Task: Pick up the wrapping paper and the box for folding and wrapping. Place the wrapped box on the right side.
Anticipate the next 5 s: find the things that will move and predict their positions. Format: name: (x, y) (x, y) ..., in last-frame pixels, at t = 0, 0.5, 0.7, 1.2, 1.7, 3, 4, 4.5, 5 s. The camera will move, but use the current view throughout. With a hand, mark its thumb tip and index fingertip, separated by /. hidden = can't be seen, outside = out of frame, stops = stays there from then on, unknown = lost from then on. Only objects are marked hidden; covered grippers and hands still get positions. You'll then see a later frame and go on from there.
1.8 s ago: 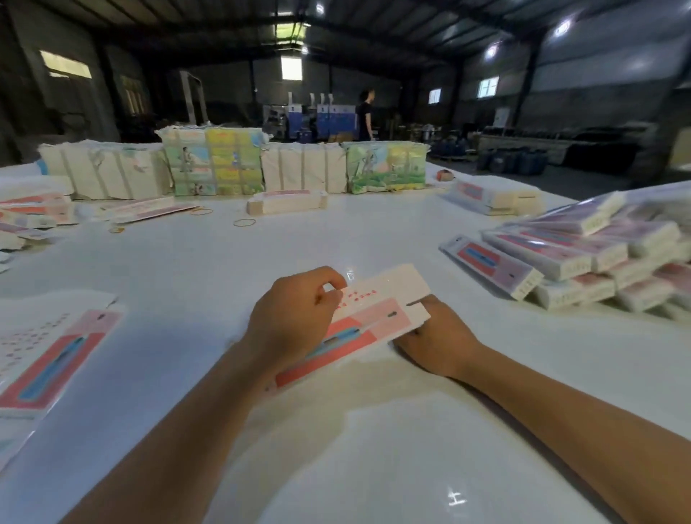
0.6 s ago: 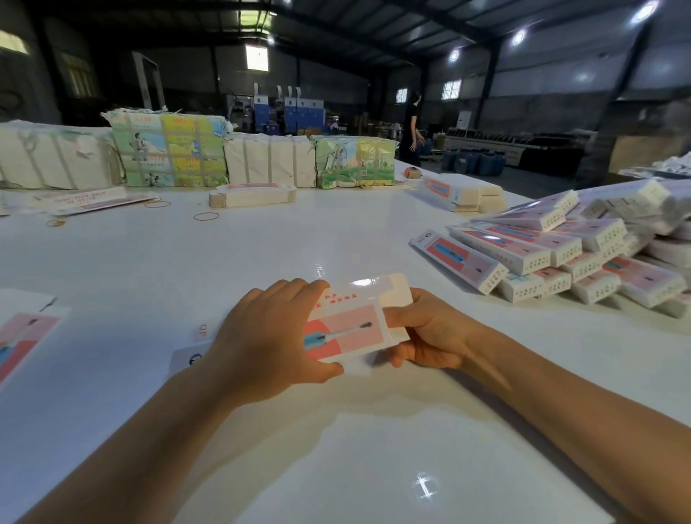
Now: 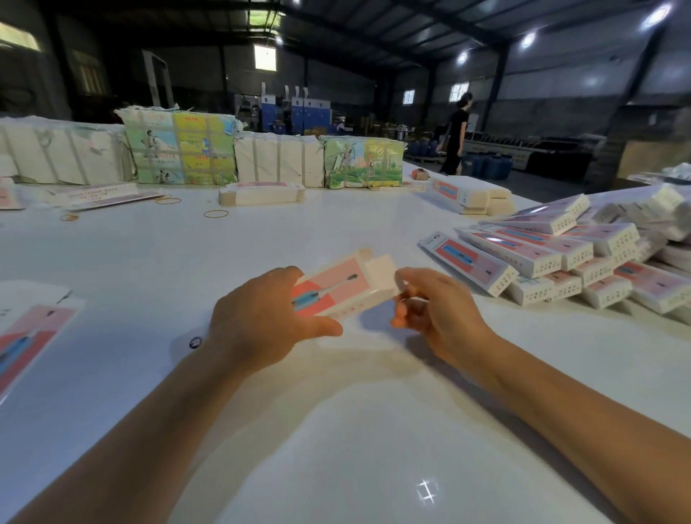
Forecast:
pink and white toothbrush box: (308, 300) (315, 305) (313, 313) (320, 312) (325, 312) (323, 316) (332, 283) (519, 234) (668, 195)
left hand: (340, 321)/(306, 295) (357, 318)/(318, 285) (364, 331)/(325, 286) (368, 323)/(326, 289) (372, 322)/(333, 288) (374, 326)/(331, 278) (357, 325)/(322, 276) unknown
right hand: (398, 276)/(394, 282) (376, 288)/(379, 254) (377, 287)/(377, 271) (379, 284)/(372, 276) (380, 280)/(371, 290) (388, 282)/(369, 278) (365, 310)/(370, 258) unknown

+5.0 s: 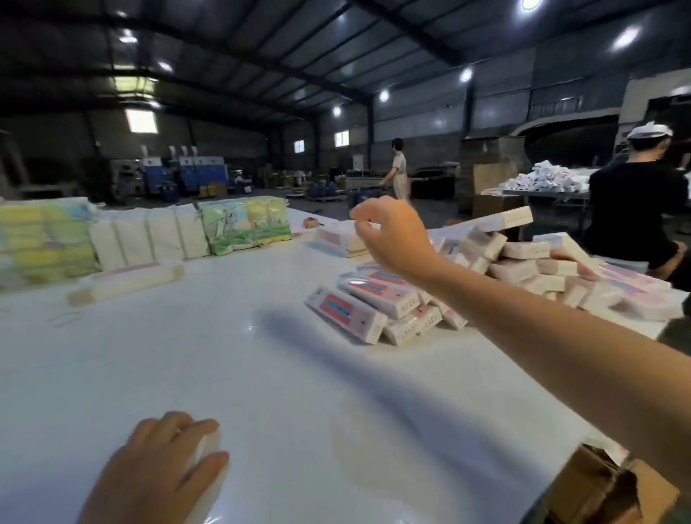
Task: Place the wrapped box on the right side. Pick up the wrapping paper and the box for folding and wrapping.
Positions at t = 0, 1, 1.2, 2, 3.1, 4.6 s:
pink and white toothbrush box: hidden outside outside (102, 480) (148, 466) (142, 455)

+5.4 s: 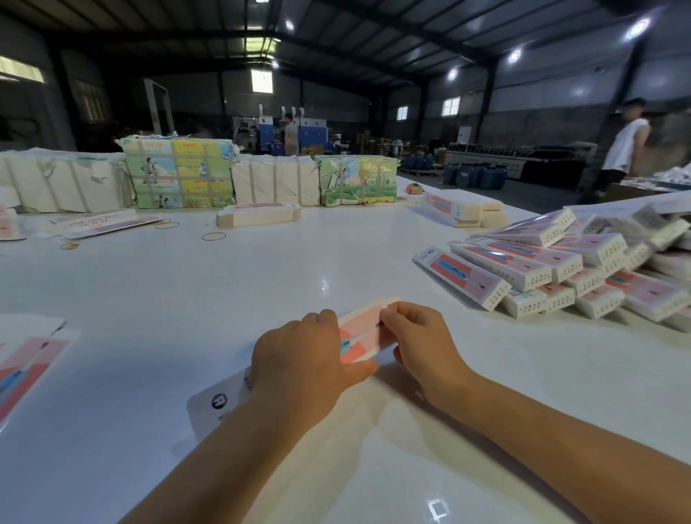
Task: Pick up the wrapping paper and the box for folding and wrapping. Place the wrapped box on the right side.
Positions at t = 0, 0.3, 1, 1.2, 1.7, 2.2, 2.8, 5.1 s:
pink and white toothbrush box: (329, 351) (319, 334) (315, 338) (313, 336) (309, 340) (312, 344) (313, 336) (581, 205)
left hand: (373, 352)/(326, 324) (366, 335)/(319, 318) (364, 345)/(319, 321) (359, 344)/(319, 310) (362, 345)/(326, 300) (363, 357)/(325, 312) (354, 338)/(314, 313) unknown
right hand: (385, 310)/(379, 334) (382, 292)/(400, 273) (375, 292)/(350, 308) (380, 302)/(358, 299) (391, 313)/(365, 319) (397, 312)/(387, 336) (369, 318)/(350, 315) unknown

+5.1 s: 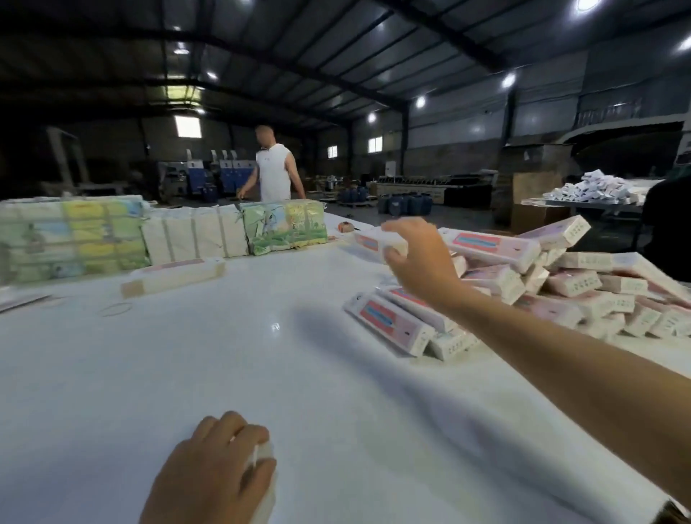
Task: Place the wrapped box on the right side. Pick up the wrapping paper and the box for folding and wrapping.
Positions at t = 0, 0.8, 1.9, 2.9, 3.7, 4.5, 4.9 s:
pink and white toothbrush box: hidden outside (93, 491) (180, 480) (197, 463) (177, 468) (188, 465)

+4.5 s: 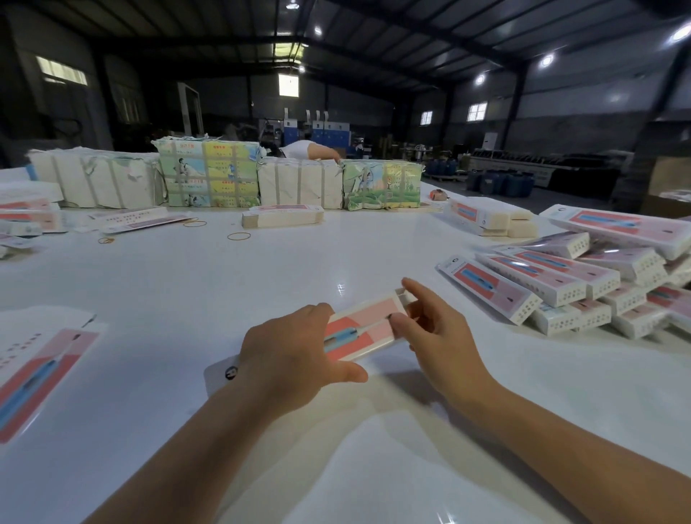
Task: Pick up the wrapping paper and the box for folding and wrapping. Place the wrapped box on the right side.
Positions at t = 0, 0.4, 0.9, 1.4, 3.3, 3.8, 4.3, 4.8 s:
pink and white toothbrush box: (327, 342) (333, 344) (338, 340) (331, 343) (336, 311) (513, 259) (672, 212) (672, 212)
left hand: (371, 365)/(333, 324) (377, 364)/(338, 324) (389, 359)/(342, 325) (372, 355)/(329, 322) (359, 341)/(332, 282) unknown
right hand: (392, 309)/(396, 282) (399, 313)/(386, 322) (394, 302)/(397, 291) (399, 293)/(378, 306) (383, 333)/(384, 277) unknown

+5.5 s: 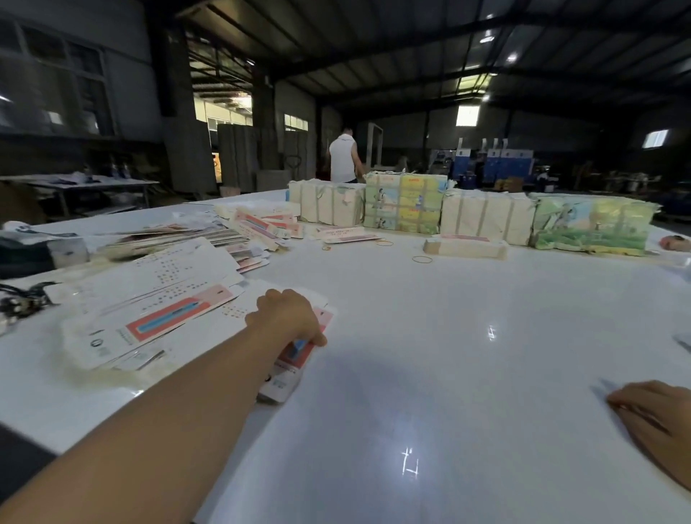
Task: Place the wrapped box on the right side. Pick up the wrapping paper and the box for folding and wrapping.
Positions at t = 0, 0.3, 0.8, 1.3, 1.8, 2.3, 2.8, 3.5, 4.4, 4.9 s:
pink and white toothbrush box: (289, 348) (294, 346) (454, 332) (520, 405) (558, 392) (570, 389) (558, 390) (561, 386) (548, 374) (553, 387)
left hand: (327, 342)/(287, 309) (310, 338)/(282, 312) (440, 276)/(448, 287) (522, 348)/(520, 365) (620, 450)/(585, 336) (621, 450)/(592, 350) (593, 460)/(574, 363) (606, 441)/(571, 365) (597, 412)/(537, 360) (599, 425)/(545, 369)
right hand: (615, 416)/(612, 405) (624, 423)/(610, 419) (617, 397)/(606, 405) (637, 373)/(614, 375) (628, 402)/(610, 367) (656, 415)/(611, 364) (642, 414)/(619, 382) (635, 405)/(624, 386) (636, 372)/(632, 360) (633, 383)/(618, 387)

